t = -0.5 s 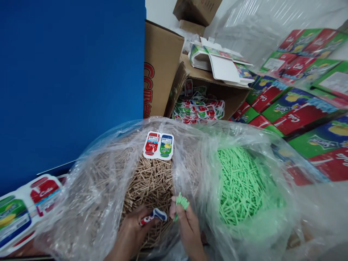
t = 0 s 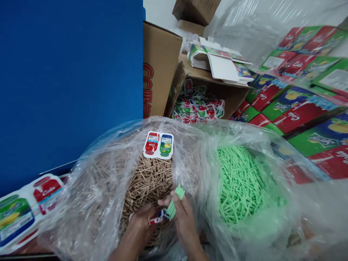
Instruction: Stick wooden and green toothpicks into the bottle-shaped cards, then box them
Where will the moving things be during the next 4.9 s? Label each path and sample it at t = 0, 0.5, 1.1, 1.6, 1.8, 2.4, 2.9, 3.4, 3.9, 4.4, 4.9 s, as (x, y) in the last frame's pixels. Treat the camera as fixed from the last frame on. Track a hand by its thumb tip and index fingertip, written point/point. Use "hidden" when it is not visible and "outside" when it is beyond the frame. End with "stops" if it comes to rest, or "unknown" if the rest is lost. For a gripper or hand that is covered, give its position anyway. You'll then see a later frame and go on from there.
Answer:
bottle-shaped cola and Sprite card: (157, 219) (158, 224) (156, 216) (149, 216) (149, 218) (132, 188) (106, 160) (113, 158) stops
bottle-shaped cola and Sprite card: (159, 145) (159, 145) (159, 145) (159, 145) (159, 145) (159, 145) (159, 145) (159, 145) (156, 139) (144, 214) (92, 249)
left hand: (158, 216)/(161, 218) (155, 225)/(166, 221) (159, 220)/(159, 225) (156, 223)/(156, 213) (156, 225)/(156, 215) (119, 184)/(123, 181) (121, 149)/(125, 136) (152, 137)/(150, 133) (150, 129)/(149, 129) (137, 203)/(133, 204) (89, 237)/(86, 245)
right hand: (174, 193)/(169, 197) (169, 189)/(164, 192) (171, 202)/(162, 204) (165, 226)/(159, 206) (164, 221)/(155, 218) (141, 183)/(138, 184) (130, 159)/(129, 147) (175, 216)/(169, 210) (176, 214)/(169, 209) (161, 205)/(155, 200) (175, 229)/(156, 215)

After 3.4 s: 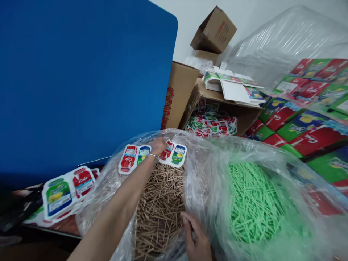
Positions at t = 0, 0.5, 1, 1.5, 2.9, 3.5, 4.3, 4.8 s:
bottle-shaped cola and Sprite card: (173, 153) (172, 147) (158, 211) (114, 232) (122, 229) (138, 243) (170, 241) (173, 249)
bunch of wooden toothpicks: hidden hidden hidden hidden hidden (172, 206) (166, 204) (168, 212)
left hand: (168, 145)/(166, 142) (168, 138)/(167, 137) (155, 198)/(151, 199) (115, 219)/(111, 227) (121, 217)/(118, 219) (139, 226)/(133, 235) (169, 219)/(171, 228) (170, 229)/(171, 235)
right hand: (186, 221)/(180, 214) (187, 218)/(181, 212) (174, 205)/(169, 201) (183, 239)/(166, 220) (169, 237)/(165, 222) (174, 214)/(168, 212) (163, 211)/(155, 209) (159, 223)/(159, 206)

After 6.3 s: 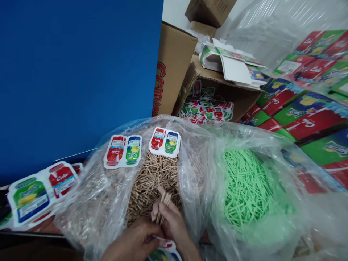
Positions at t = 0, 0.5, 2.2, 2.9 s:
bottle-shaped cola and Sprite card: (164, 250) (147, 217) (158, 222) (159, 230)
bunch of wooden toothpicks: (164, 206) (178, 205) hidden (171, 195)
left hand: (164, 241)/(165, 248) (146, 210)/(145, 214) (160, 205)/(158, 209) (161, 210)/(160, 214)
right hand: (161, 204)/(155, 193) (175, 206)/(167, 201) unknown

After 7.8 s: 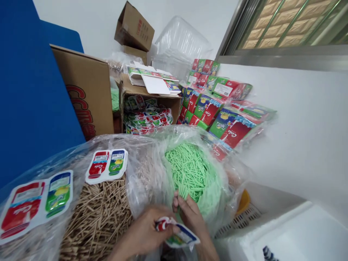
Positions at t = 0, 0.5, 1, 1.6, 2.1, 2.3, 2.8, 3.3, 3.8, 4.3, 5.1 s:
bottle-shaped cola and Sprite card: (177, 231) (164, 213) (106, 250) outside (110, 243) (110, 243) (120, 249) (127, 255) (112, 254) (115, 253) (117, 256)
bunch of green toothpicks: (183, 193) (181, 198) (140, 226) (133, 222) (137, 221) (158, 217) (187, 190) (193, 191) (148, 232) (148, 231) (137, 223)
left hand: (176, 224)/(176, 232) (161, 211)/(165, 215) (108, 238)/(105, 251) (119, 246)/(121, 237) (117, 237)/(114, 253) (118, 238)/(114, 248) (129, 238)/(125, 246) (137, 242)/(136, 252) (120, 239)/(118, 250) (119, 248)/(117, 259) (119, 245)/outside
right hand: (179, 198)/(175, 197) (177, 206)/(172, 201) (139, 227)/(129, 232) (127, 227)/(126, 219) (133, 226)/(130, 222) (150, 222)/(148, 220) (182, 190)/(184, 197) (187, 190)/(184, 193) (144, 233)/(137, 232) (143, 234)/(134, 233) (130, 226)/(120, 235)

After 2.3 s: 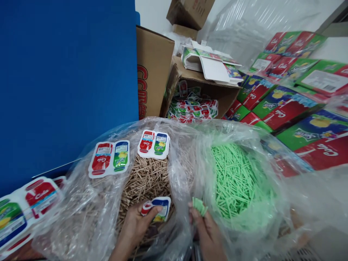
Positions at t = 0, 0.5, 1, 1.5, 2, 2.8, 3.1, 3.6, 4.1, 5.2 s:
bottle-shaped cola and Sprite card: (156, 209) (164, 217) (170, 226) (156, 217) (157, 217) (160, 221) (161, 223) (163, 225) (158, 218) (152, 213)
bunch of green toothpicks: (200, 207) (236, 195) (245, 198) (192, 216) (191, 216) (181, 204) (175, 206) (174, 204) (167, 211) hidden
left hand: (162, 208)/(158, 214) (173, 213)/(167, 216) (180, 220)/(175, 226) (163, 209)/(159, 216) (161, 215)/(159, 223) (163, 214)/(160, 226) (164, 218)/(166, 221) (166, 222)/(166, 225) (166, 220)/(164, 221) (155, 212)/(156, 213)
right hand: (194, 209)/(188, 205) (231, 192)/(227, 199) (239, 195)/(231, 196) (187, 216)/(181, 212) (185, 216)/(178, 211) (176, 204)/(166, 207) (172, 206)/(162, 206) (170, 204)/(160, 203) (176, 220)/(174, 198) (167, 217)/(158, 212)

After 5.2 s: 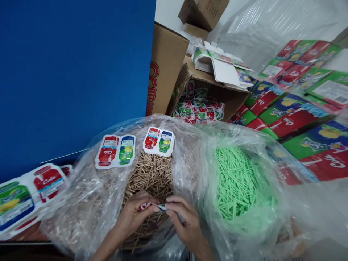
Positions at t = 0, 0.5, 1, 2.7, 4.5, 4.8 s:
bottle-shaped cola and Sprite card: (156, 207) (148, 205) (150, 212) (149, 207) (143, 184) (114, 168)
left hand: (159, 206)/(160, 208) (149, 208)/(151, 204) (152, 214)/(154, 209) (152, 207)/(152, 205) (132, 189)/(136, 179) (110, 170)/(111, 164)
right hand: (170, 213)/(162, 207) (162, 221)/(157, 221) (191, 211)/(192, 209) unknown

